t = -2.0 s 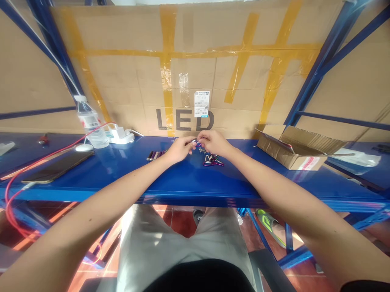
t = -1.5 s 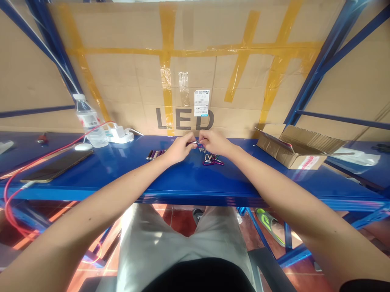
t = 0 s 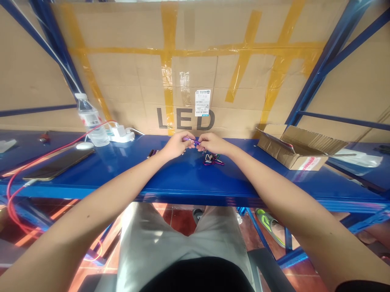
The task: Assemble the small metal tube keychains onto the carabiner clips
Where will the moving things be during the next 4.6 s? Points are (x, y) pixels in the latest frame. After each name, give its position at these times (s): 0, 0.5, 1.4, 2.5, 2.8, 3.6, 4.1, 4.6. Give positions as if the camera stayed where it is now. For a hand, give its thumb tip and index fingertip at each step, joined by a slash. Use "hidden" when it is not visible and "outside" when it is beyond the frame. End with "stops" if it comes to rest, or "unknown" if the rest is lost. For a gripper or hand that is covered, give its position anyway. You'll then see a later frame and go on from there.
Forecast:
left hand: (195, 141)/(195, 140) (173, 118)/(192, 130) (174, 119)/(193, 134) (172, 120)/(193, 131) (172, 120)/(193, 131) (174, 121)/(194, 134) (175, 121)/(194, 134) (188, 128)/(195, 137)
right hand: (199, 145)/(198, 146) (192, 145)/(188, 149) (192, 148)/(187, 151) (194, 146)/(188, 150) (196, 145)/(186, 147) (195, 146)/(187, 146) (193, 145)/(188, 148) (197, 144)/(193, 142)

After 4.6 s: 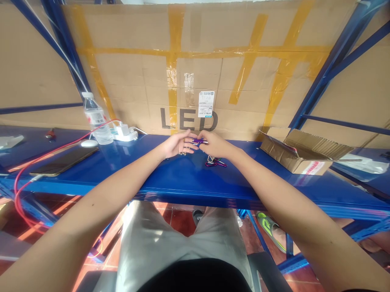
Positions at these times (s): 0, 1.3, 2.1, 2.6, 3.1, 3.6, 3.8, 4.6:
purple metal tube keychain light: (199, 141) (194, 136) (194, 135) (193, 133) (188, 143) (188, 144) (187, 143) (184, 144)
left hand: (191, 129)/(197, 137) (189, 136)/(187, 137) (188, 132)/(187, 134) (186, 132)/(185, 133) (181, 144)/(182, 143) (181, 145)/(180, 144) (181, 145)/(180, 143) (173, 148)/(172, 147)
right hand: (199, 145)/(196, 142) (201, 131)/(204, 137) (198, 136)/(204, 137) (203, 138)/(203, 139) (201, 144)/(198, 145) (199, 145)/(198, 146) (196, 145)/(198, 148) (200, 145)/(200, 148)

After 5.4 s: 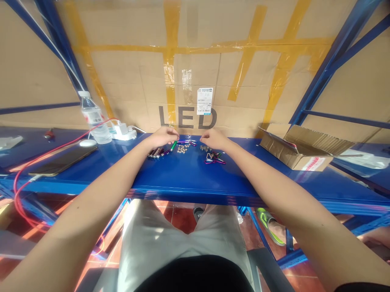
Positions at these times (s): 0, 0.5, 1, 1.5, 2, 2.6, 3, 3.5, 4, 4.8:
green metal tube: (174, 145) (189, 135) (200, 134) (199, 134) (200, 133) (201, 133) (200, 134) (199, 136) (196, 141) (197, 143)
left hand: (179, 140)/(180, 138) (190, 131)/(188, 132) (183, 152)/(186, 154) (183, 151)/(187, 155) (183, 152)/(186, 156) (180, 152)/(185, 155) (179, 152)/(183, 153) (188, 143)/(187, 147) (192, 141)/(191, 140) (196, 144)/(198, 144)
right hand: (200, 140)/(201, 144) (189, 140)/(191, 144) (201, 139)/(202, 140) (197, 140)/(200, 140) (199, 139)/(199, 135) (200, 138)/(200, 134) (198, 140)/(198, 137) (198, 142)/(197, 138) (197, 147)/(193, 142) (198, 147)/(193, 145)

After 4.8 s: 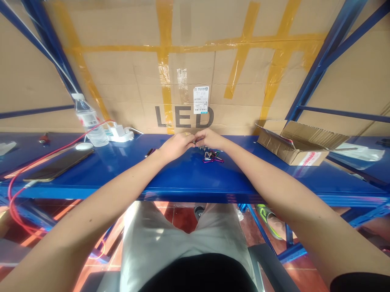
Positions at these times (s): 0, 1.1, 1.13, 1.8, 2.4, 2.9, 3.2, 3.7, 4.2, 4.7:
left hand: (193, 143)/(196, 144) (192, 143)/(195, 145) (192, 143)/(194, 145) (191, 143)/(193, 146) (189, 139)/(191, 140) (182, 134)/(185, 133) (181, 134)/(183, 134) (180, 134)/(183, 134) (181, 138)/(184, 138) (184, 153)/(187, 152)
right hand: (196, 146)/(191, 144) (197, 145)/(192, 143) (197, 145)/(192, 143) (196, 146)/(192, 143) (195, 143)/(193, 140) (190, 151)/(189, 147) (189, 147)/(189, 144) (187, 146)/(185, 144) (190, 150)/(185, 149) (193, 148)/(190, 149)

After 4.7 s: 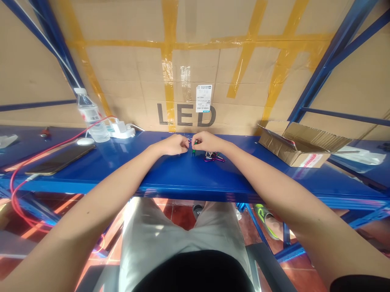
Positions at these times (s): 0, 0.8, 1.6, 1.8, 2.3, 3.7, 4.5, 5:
green metal tube: (194, 148) (194, 138) (193, 144) (195, 142) (202, 143) hidden hidden (199, 139)
left hand: (184, 152)/(188, 150) (186, 152)/(188, 152) (186, 152)/(189, 152) (186, 151)/(189, 151) (189, 150)/(191, 152) (197, 140)/(195, 141) stops
right hand: (194, 147)/(192, 148) (188, 146)/(196, 148) (189, 151)/(195, 151) (191, 149)/(195, 149) (196, 145)/(197, 140) (197, 144)/(192, 137) (198, 144)/(194, 137) (198, 144)/(196, 137)

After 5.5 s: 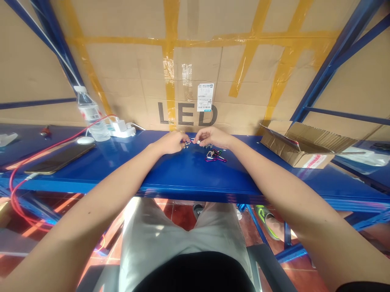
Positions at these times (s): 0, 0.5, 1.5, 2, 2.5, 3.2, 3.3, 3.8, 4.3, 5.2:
left hand: (183, 144)/(189, 145) (184, 146)/(187, 148) (195, 139)/(196, 140) (198, 141)/(198, 142) (191, 137)/(195, 137) (179, 146)/(184, 150) (179, 145)/(184, 149) (183, 148)/(185, 149) stops

